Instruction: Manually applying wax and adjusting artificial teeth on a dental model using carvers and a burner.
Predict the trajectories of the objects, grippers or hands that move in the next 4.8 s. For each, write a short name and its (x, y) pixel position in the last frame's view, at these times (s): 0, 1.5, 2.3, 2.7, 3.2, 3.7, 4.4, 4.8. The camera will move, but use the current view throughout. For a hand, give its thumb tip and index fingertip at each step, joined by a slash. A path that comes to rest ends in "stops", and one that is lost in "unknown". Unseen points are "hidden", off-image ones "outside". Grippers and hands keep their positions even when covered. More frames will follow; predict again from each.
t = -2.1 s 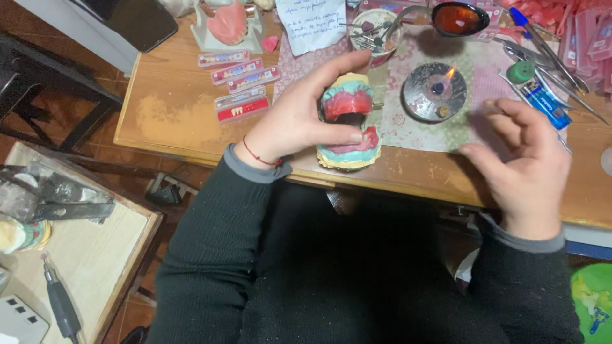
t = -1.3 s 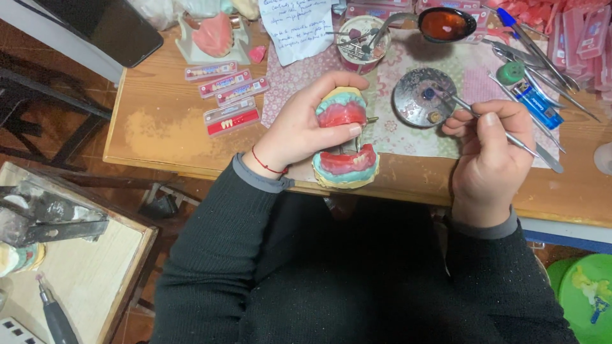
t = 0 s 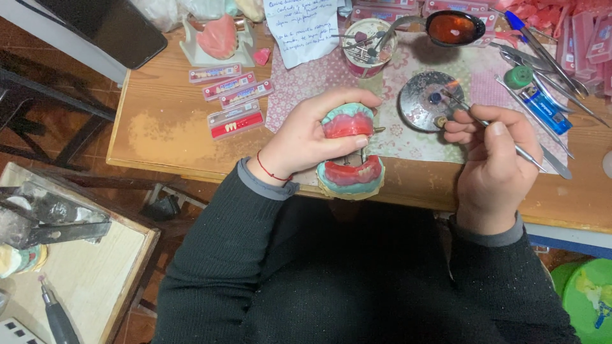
metal wax carver with spoon tip: (495, 132) (498, 132) (407, 185) (407, 186) (403, 185) (401, 188) (435, 161) (412, 173)
right hand: (499, 123)/(481, 115) (502, 125)/(484, 103) (372, 158)/(395, 164) (372, 155)/(396, 165) (372, 158)/(395, 163) (367, 157)/(386, 164) (403, 144)/(433, 142) (377, 141)/(403, 153)

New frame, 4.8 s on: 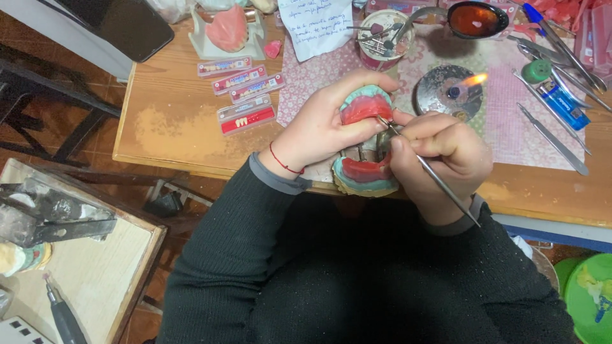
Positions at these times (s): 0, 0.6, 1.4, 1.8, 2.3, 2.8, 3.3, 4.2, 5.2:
metal wax carver with spoon tip: (428, 170) (425, 171) (410, 179) (418, 179) (468, 147) (475, 149) (407, 132) (410, 138) outside
left hand: (380, 127)/(393, 87) (379, 128)/(392, 88) (379, 131)/(393, 91) (382, 131)/(392, 91) (383, 130)/(389, 92) (382, 131)/(388, 92) (371, 129)/(384, 90) (370, 130)/(380, 86) (374, 134)/(381, 93)
right hand: (392, 137)/(419, 150) (389, 137)/(413, 148) (381, 145)/(397, 154) (382, 143)/(406, 154) (402, 127)/(430, 142) (438, 119)/(446, 115) (370, 123)/(392, 120) (378, 110)/(405, 107) outside

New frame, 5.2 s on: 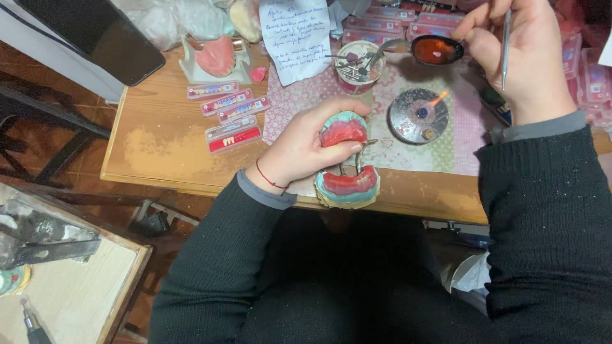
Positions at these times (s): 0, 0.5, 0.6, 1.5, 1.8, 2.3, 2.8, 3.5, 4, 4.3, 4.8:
hinged dental model with red wax: (346, 159) (347, 158) (347, 158) (361, 166) (371, 171) (369, 176) stops
metal wax carver with spoon tip: (507, 33) (510, 38) (513, 36) (481, 145) (480, 148) (447, 196) (413, 214) (404, 214) (400, 213) (420, 200) (430, 201)
left hand: (359, 149)/(365, 112) (360, 147)/(366, 110) (358, 148)/(365, 111) (366, 158)/(370, 117) (373, 161)/(374, 121) (373, 163)/(375, 124) stops
right hand: (471, 34)/(491, 26) (472, 34)/(472, 30) (481, 30)/(484, 29) (473, 131)/(464, 124) (471, 135)/(466, 126) (408, 169)/(423, 165) (374, 177)/(396, 188) (371, 179)/(393, 191) (367, 176)/(390, 189) (379, 179)/(399, 184) (391, 178)/(410, 188)

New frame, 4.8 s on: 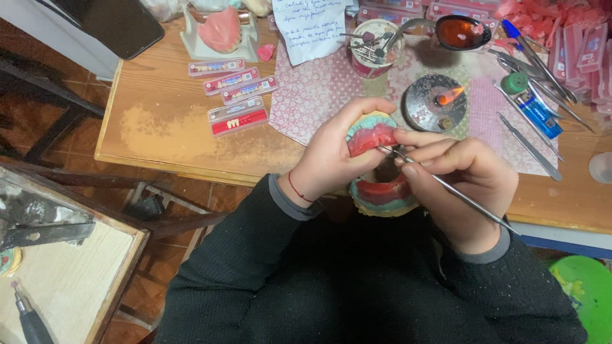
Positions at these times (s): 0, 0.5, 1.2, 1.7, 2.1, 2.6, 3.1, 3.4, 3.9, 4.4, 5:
hinged dental model with red wax: (378, 163) (377, 163) (374, 163) (377, 158) (365, 140) (367, 131) (321, 91) (318, 87) (346, 108) (363, 121) (364, 130)
metal wax carver with spoon tip: (449, 188) (435, 190) (420, 202) (539, 161) (605, 76) (590, 106) (539, 103) (514, 111) (498, 144) stops
left hand: (383, 150)/(390, 106) (382, 151)/(389, 106) (380, 150)/(388, 106) (383, 149)/(387, 104) (374, 135)/(385, 91) (377, 130)/(385, 80) (323, 64)/(323, 36) (314, 54)/(312, 26) (344, 79)/(341, 39) (373, 109)/(381, 71) (361, 119)/(370, 76)
right hand: (407, 164)/(428, 174) (400, 164)/(421, 172) (384, 168)/(403, 176) (494, 129)/(522, 138) (549, 55)/(563, 51) (545, 94)/(545, 89) (533, 125)/(514, 111) (513, 128)/(503, 127) (509, 127)/(505, 128) (446, 154)/(456, 159) (361, 190)/(401, 107)

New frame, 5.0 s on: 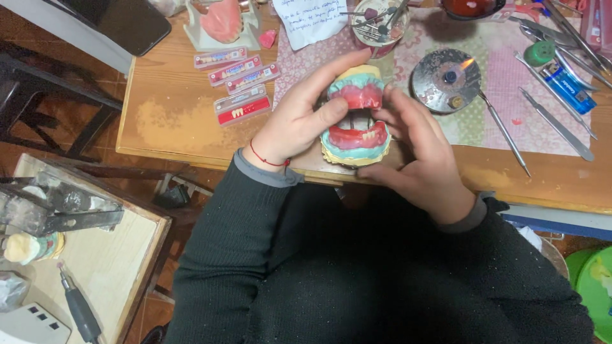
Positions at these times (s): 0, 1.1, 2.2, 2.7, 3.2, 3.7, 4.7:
hinged dental model with red wax: (356, 117) (361, 134) (351, 125) stops
left hand: (348, 106)/(359, 60) (351, 140)/(365, 94) (349, 131)/(364, 81) (347, 106)/(352, 61) (338, 110)/(344, 61) (334, 126)/(337, 66) (318, 108)/(326, 59)
right hand: (359, 178)/(394, 91) (363, 181)/(388, 115) (365, 170)/(391, 137) (426, 151)/(438, 130) (522, 106)/(527, 109) outside (470, 27)/(489, 20)

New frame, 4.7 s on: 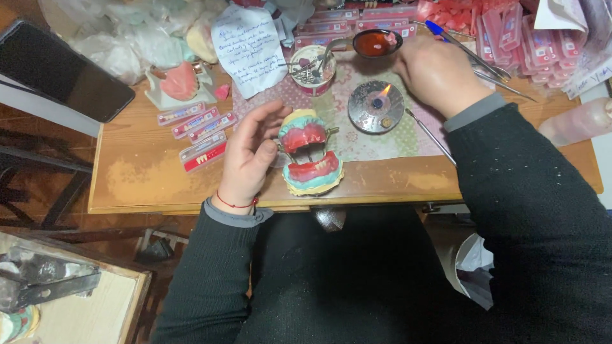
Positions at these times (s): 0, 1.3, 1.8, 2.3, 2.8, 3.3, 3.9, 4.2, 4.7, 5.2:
hinged dental model with red wax: (309, 153) (309, 153) (309, 153) (309, 153) (309, 153) (309, 153) (309, 153) (310, 152) (287, 146) (194, 172)
metal wax carver with spoon tip: (431, 137) (431, 137) (431, 137) (431, 137) (431, 137) (431, 137) (431, 137) (429, 144) (433, 132) (343, 215)
left hand: (273, 144)/(278, 103) (272, 140)/(278, 104) (274, 143)/(278, 109) (282, 150)/(278, 107) (283, 149)/(281, 107) (282, 152)/(276, 111) (300, 159)/(290, 96) (321, 157)/(321, 96) (273, 131)/(265, 99) (147, 161)/(148, 132)
right hand: (395, 66)/(409, 60) (430, 55)/(438, 59) (418, 25)/(405, 18) (437, 34)/(440, 38) (405, 88)/(409, 84) (393, 32)/(396, 27) (431, 138)/(445, 129) (445, 158)/(444, 147) (448, 160)/(440, 148) (330, 215)/(336, 204)

